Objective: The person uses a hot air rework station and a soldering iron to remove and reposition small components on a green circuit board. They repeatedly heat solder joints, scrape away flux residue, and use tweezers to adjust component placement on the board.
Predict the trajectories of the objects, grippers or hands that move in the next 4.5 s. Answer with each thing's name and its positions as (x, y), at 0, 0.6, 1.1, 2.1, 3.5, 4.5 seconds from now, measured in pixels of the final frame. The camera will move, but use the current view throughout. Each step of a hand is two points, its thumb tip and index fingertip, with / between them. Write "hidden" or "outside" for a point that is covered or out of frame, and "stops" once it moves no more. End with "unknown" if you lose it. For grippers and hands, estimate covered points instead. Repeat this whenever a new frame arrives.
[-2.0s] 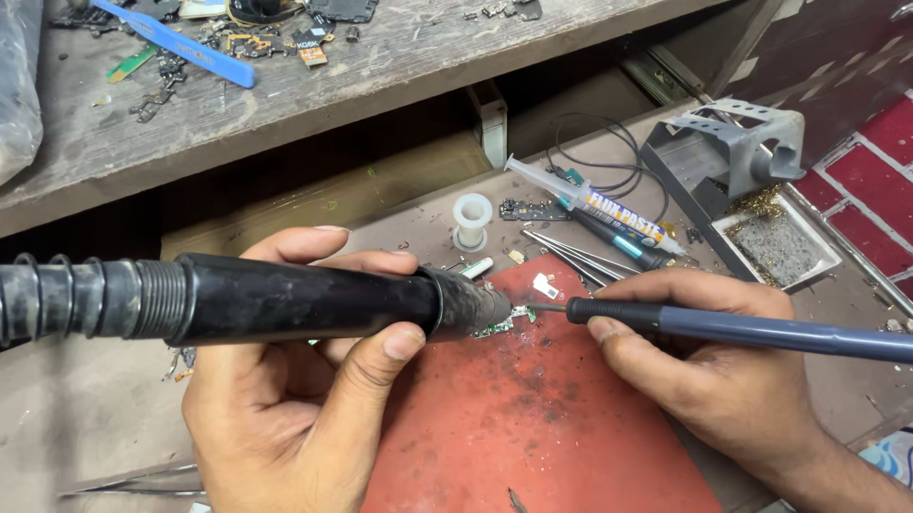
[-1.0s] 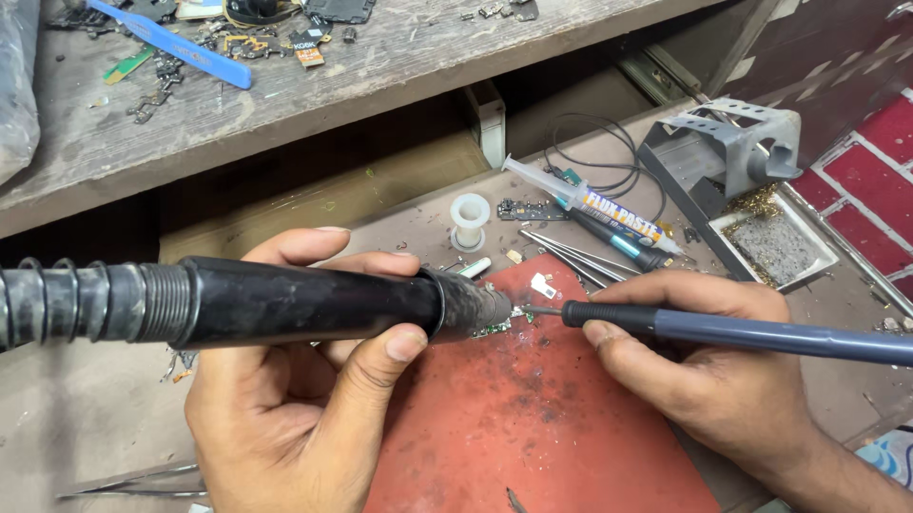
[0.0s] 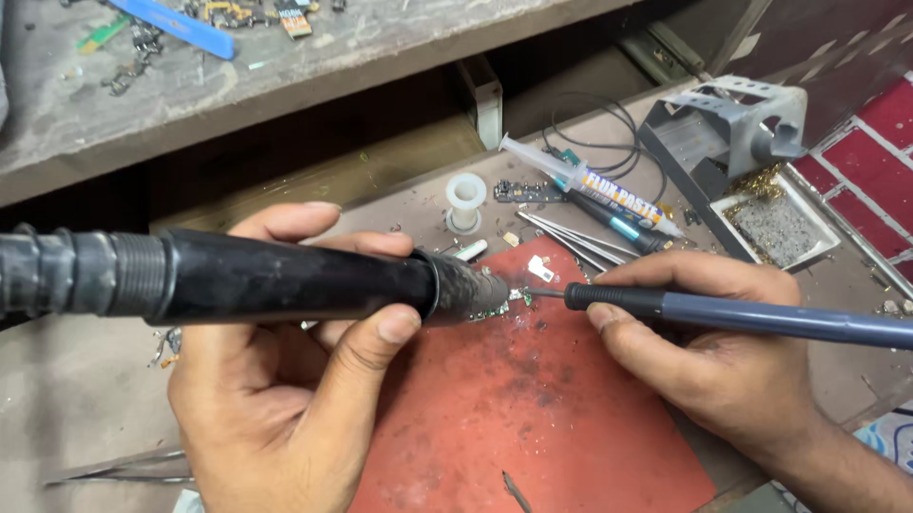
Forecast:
black hot air gun handle: (288, 281) (274, 275) (330, 273) (295, 296) (322, 293) (315, 290)
left hand: (403, 303)/(316, 207) (400, 288)/(305, 207) (425, 295)/(351, 232) (403, 314)/(322, 236) (419, 324)/(344, 235) (410, 325)/(336, 239)

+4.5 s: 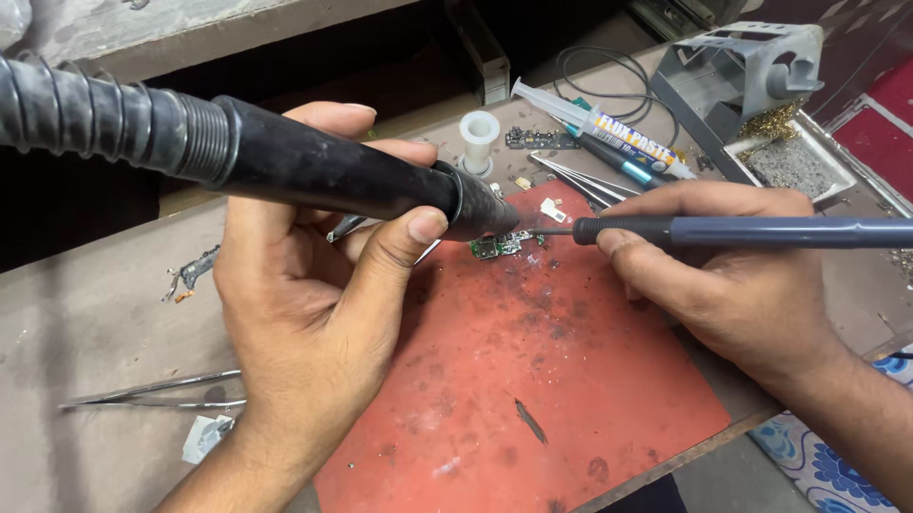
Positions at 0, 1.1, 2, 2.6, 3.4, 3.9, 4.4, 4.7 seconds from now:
black hot air gun handle: (328, 171) (319, 170) (301, 150) (301, 153) (304, 155) (306, 153) (330, 161) (323, 158)
left hand: (424, 214)/(350, 119) (419, 214)/(343, 116) (406, 201)/(306, 75) (407, 199)/(308, 71) (411, 199)/(309, 73) (411, 203)/(313, 76) (432, 209)/(331, 77) (425, 210)/(324, 80)
right hand: (615, 239)/(607, 224) (617, 245)/(610, 225) (616, 244)/(608, 226) (613, 247)/(605, 224) (632, 236)/(625, 226) stops

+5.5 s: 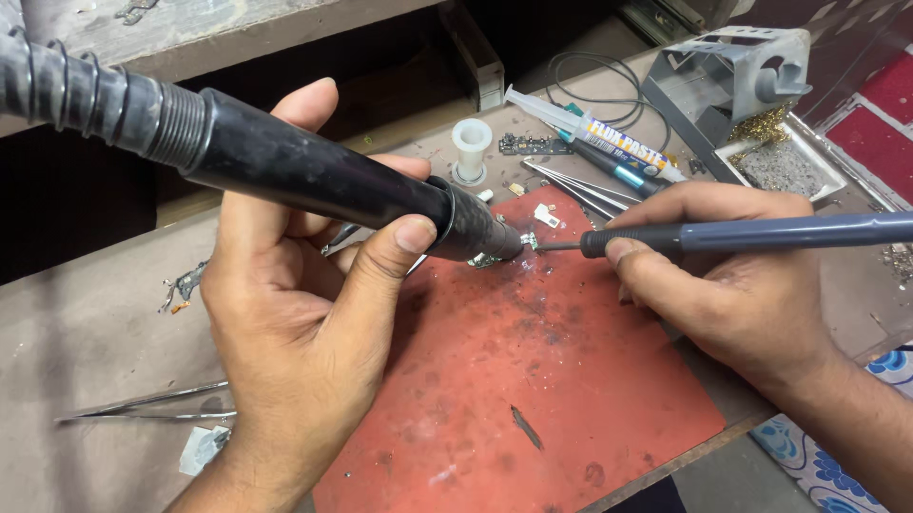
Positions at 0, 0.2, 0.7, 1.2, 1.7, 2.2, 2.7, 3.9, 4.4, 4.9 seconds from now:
black hot air gun handle: (317, 171) (317, 171) (319, 172) (319, 175) (318, 175) (296, 165) (274, 158) (281, 161) stops
blue-handled soldering iron: (725, 235) (725, 235) (723, 234) (725, 236) (725, 237) (717, 245) stops
left hand: (420, 216)/(317, 91) (420, 217)/(318, 93) (423, 219)/(320, 91) (422, 219)/(319, 91) (421, 220)/(318, 93) (406, 214)/(302, 87) (393, 205)/(282, 72) (403, 207)/(291, 82) stops
right hand: (629, 245)/(618, 236) (625, 243)/(615, 234) (623, 239)/(614, 227) (625, 243)/(615, 233) (627, 244)/(614, 234) (617, 256)/(606, 235) (608, 265)/(597, 236) stops

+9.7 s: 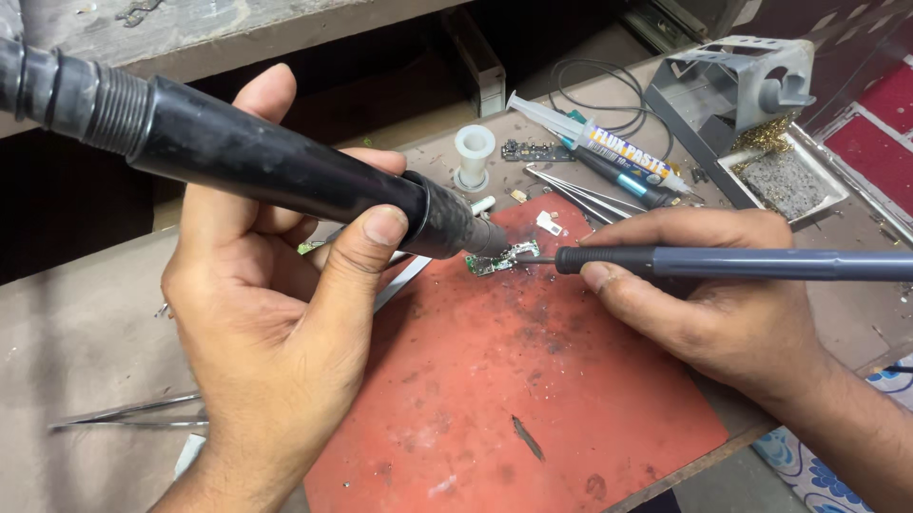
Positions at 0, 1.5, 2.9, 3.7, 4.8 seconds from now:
left hand: (391, 208)/(281, 80) (378, 207)/(263, 71) stops

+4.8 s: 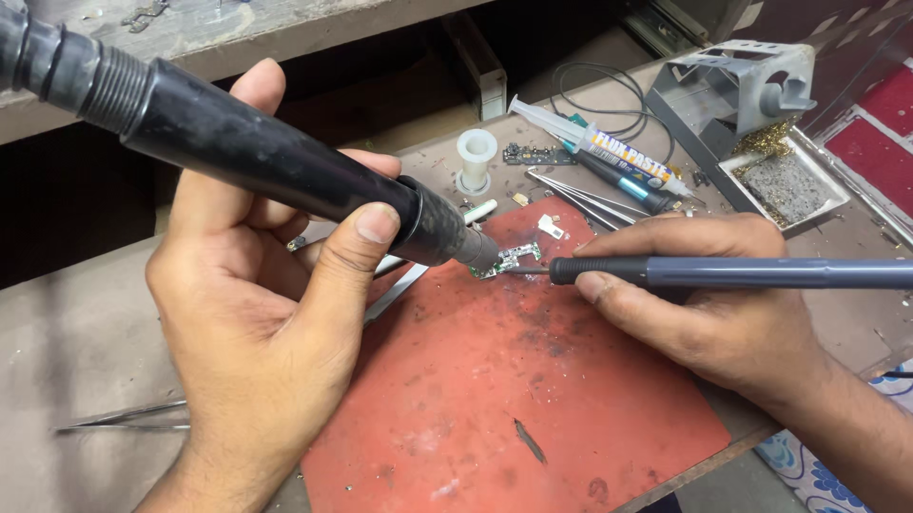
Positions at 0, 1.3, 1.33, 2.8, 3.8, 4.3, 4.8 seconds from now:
blue-handled soldering iron: (703, 272) (712, 264) (712, 264) (727, 258) (733, 262) (731, 264) (729, 255)
left hand: (381, 209)/(268, 71) (383, 210)/(270, 72) (383, 210)/(270, 71) (383, 210)/(265, 76) (383, 209)/(268, 77) (386, 209)/(269, 76) (383, 215)/(276, 88)
right hand: (597, 287)/(587, 259) (609, 277)/(600, 252) (609, 277)/(600, 251) (623, 258)/(616, 247) (626, 264)/(619, 250) (625, 267)/(616, 250) (624, 254)/(620, 245)

